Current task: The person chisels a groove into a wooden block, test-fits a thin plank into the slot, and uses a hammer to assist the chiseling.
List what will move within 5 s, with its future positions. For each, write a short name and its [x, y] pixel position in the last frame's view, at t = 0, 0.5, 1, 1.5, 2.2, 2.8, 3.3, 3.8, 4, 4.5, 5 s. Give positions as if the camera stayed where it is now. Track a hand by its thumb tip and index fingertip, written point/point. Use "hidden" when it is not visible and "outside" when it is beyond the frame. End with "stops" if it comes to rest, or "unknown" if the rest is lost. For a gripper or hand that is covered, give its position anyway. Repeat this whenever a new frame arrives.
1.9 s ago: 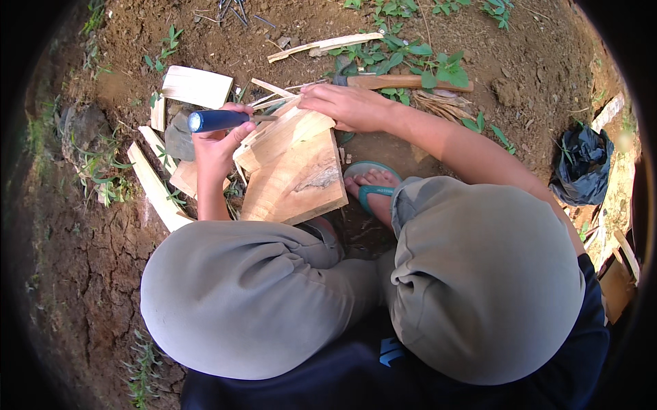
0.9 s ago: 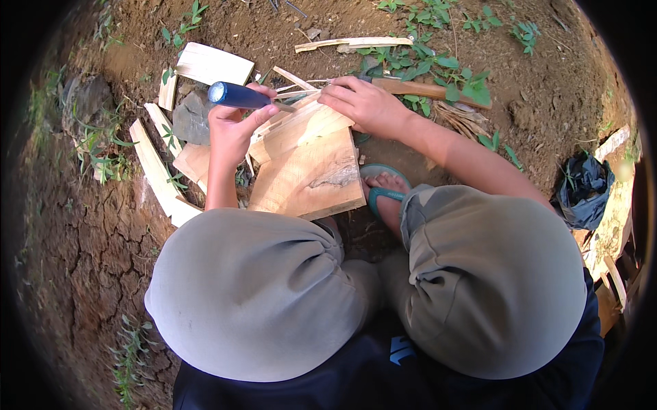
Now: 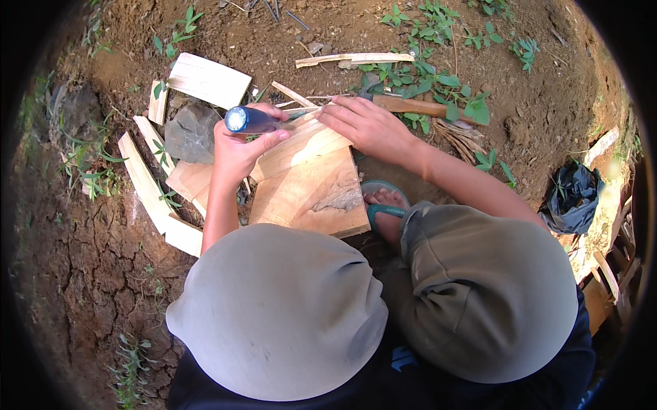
blue-handled chisel: [261, 122] [244, 118] [254, 111] [251, 128] [254, 132] hidden hidden [226, 123] [243, 113] [285, 115] [283, 111]
claw hammer with wooden handle: [416, 107] [416, 107] [418, 105] [422, 108] [381, 57] [308, 107] [300, 126] [352, 47] [407, 19] [368, 77] [351, 79]
left hand: [285, 136]/[278, 117] [267, 129]/[268, 107] [223, 119]/[272, 102] [233, 143]/[268, 119] [242, 146]/[273, 120] unknown
right hand: [344, 132]/[322, 114] [399, 101]/[373, 78] [432, 123]/[426, 103] [426, 118]/[426, 102] [429, 89]/[421, 87] [347, 141]/[324, 88] [345, 154]/[316, 101] [398, 101]/[388, 58] [444, 80]/[423, 54] [422, 130]/[407, 77] [410, 128]/[392, 71]

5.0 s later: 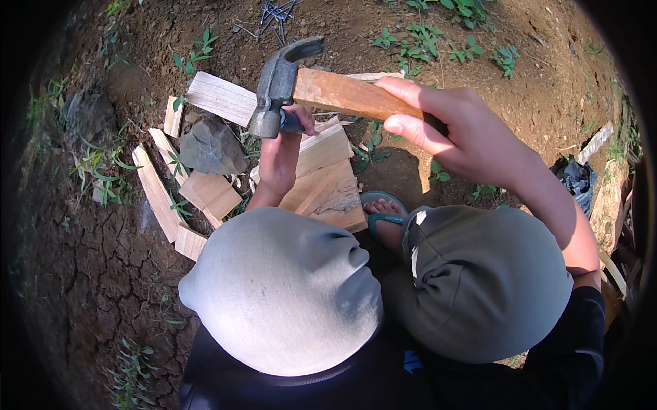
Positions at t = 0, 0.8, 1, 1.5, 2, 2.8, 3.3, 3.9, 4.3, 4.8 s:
blue-handled chisel: [292, 123] [275, 117] [271, 115] [258, 111] [284, 114] [318, 120] [214, 120] [216, 182] [212, 208] [212, 247]
claw hammer with wooden handle: [347, 94] [340, 119] [335, 119] [405, 36] [373, 106] [373, 99] [428, 115] [389, 140] [400, 174] [400, 174]
slotted wooden block with attached base board: [318, 174] [318, 174] [318, 174] [318, 174] [318, 174] [318, 174] [318, 174] [318, 174] [306, 200] [308, 214]
left hand: [269, 136]/[299, 113] [279, 135]/[311, 110] [280, 134]/[313, 114] [237, 115]/[276, 105] [296, 122]/[323, 105] [303, 120]/[330, 106] [213, 112]/[235, 112] [241, 168]/[238, 171] [236, 190]/[234, 193] [232, 219]/[228, 225]
right hand: [394, 127]/[378, 84] [384, 146]/[369, 98] [381, 144]/[369, 98] [439, 87]/[428, 58] [415, 139]/[405, 100] [420, 135]/[409, 83] [434, 148]/[436, 129] [391, 152]/[388, 126] [346, 155]/[332, 131] [359, 156]/[341, 141]

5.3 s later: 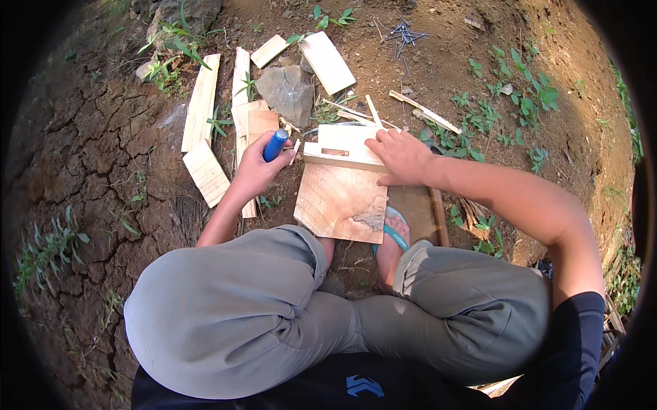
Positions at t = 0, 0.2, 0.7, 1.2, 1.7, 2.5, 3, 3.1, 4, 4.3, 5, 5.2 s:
blue-handled chisel: [274, 147] [250, 127] [274, 145] [294, 170] [294, 178] stops
slotted wooden block with attached base board: [343, 182] [344, 180] [343, 181] [343, 181] [341, 186] [347, 188] [323, 172] [323, 172] [333, 186] [342, 193] [336, 153] [332, 155]
thin rectangular wooden plank: [351, 134] [351, 134] [350, 135] [349, 142] [345, 142] [405, 123] [382, 180] [365, 177] [337, 155] [370, 158] [349, 113] [345, 116]
left hand: [293, 152]/[287, 145] [269, 131]/[263, 120] [284, 157]/[276, 139] [291, 158]/[281, 138] [327, 171]/[319, 134] [323, 171]/[317, 153] [292, 167]/[283, 152] [296, 166]/[287, 150] [278, 143]/[305, 142] [282, 133]/[304, 132] [334, 161]/[303, 95] [341, 159]/[297, 97]
right hand: [386, 176]/[373, 144] [384, 181]/[369, 149] [379, 171]/[372, 122] [379, 167]/[372, 141] [384, 164]/[370, 134] [406, 128]/[399, 125] [380, 176]/[376, 174] [365, 170]/[362, 169] [330, 126]/[325, 139] [351, 144]/[341, 147] [367, 169]/[347, 113] [364, 167]/[343, 114]

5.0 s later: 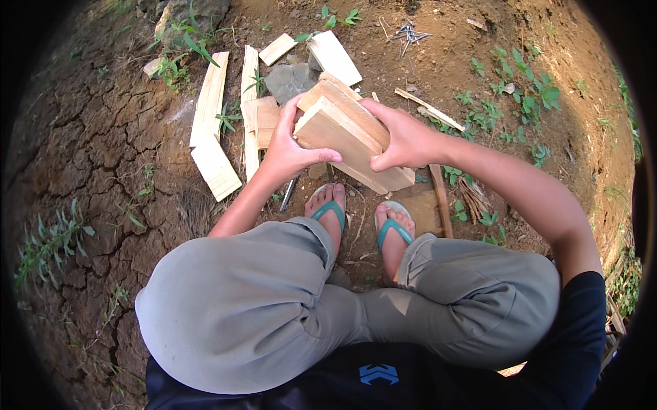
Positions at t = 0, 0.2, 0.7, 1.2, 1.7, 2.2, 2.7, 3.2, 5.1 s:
slotted wooden block with attached base board: [347, 141] [345, 145] [340, 141] [329, 142] [327, 140] [344, 128] [333, 131] [346, 137] [376, 191]
thin rectangular wooden plank: [354, 110] [350, 112] [350, 123] [330, 137] [327, 137] hidden hidden hidden [377, 166]
left hand: [341, 155]/[309, 92] [347, 154]/[303, 93] [337, 152]/[309, 105] [316, 161]/[295, 112] [315, 159]/[291, 112] [329, 120]/[301, 92] [314, 126]/[296, 97] [331, 129]/[318, 105] [360, 193]/[354, 166]
right hand: [372, 163]/[353, 110] [370, 161]/[349, 110] [361, 173]/[354, 127] [346, 182]/[341, 143] [345, 183]/[352, 153] [370, 156]/[369, 119] [365, 165]/[363, 125] [386, 166]/[380, 129] [401, 121]/[397, 116]

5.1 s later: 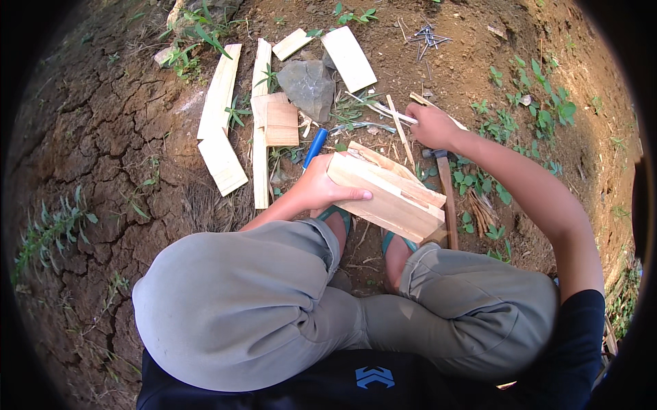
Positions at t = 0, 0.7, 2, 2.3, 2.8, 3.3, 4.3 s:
slotted wooden block with attached base board: [385, 197] [384, 194] [374, 193] [371, 190] [383, 192] [383, 192] [388, 195]
thin wooden splinter: [396, 114] [376, 149] hidden hidden [416, 195] [417, 169] [416, 160]
right hand: [415, 126]/[412, 120] [395, 158]/[393, 157] [392, 180]/[391, 171] [405, 189]/[404, 180] [450, 219]/[448, 206] [416, 225]/[437, 194] [417, 223]/[424, 181]

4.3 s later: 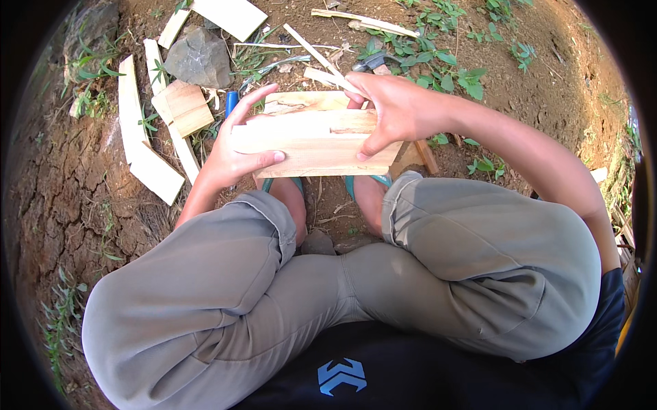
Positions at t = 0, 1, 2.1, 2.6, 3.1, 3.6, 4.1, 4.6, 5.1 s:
slotted wooden block with attached base board: [316, 135] [318, 132] [316, 140] [311, 144] [314, 148] stops
thin rectangular wooden plank: [318, 117] [323, 110] [316, 128] [310, 141] [314, 162] [321, 164] [325, 161] [322, 166] [317, 165]
thin wooden splinter: [335, 81] [337, 70] [305, 98] [329, 127] [342, 147] [340, 132] [327, 74] [358, 137] [352, 139]
left hand: [285, 159]/[283, 108] [276, 148]/[265, 124] [283, 161]/[262, 130] [283, 177]/[270, 138] [291, 192]/[280, 157] [289, 192]/[278, 160] [287, 190]/[288, 157] [287, 193]/[287, 163] [287, 192]/[283, 161]
right hand: [365, 156]/[358, 102] [361, 144]/[353, 94] [326, 100]/[342, 103] [339, 154]/[331, 133] [353, 171]/[340, 157] [350, 155]/[342, 155] [345, 82]/[359, 93] [376, 158]/[370, 156] [379, 174]/[369, 157]

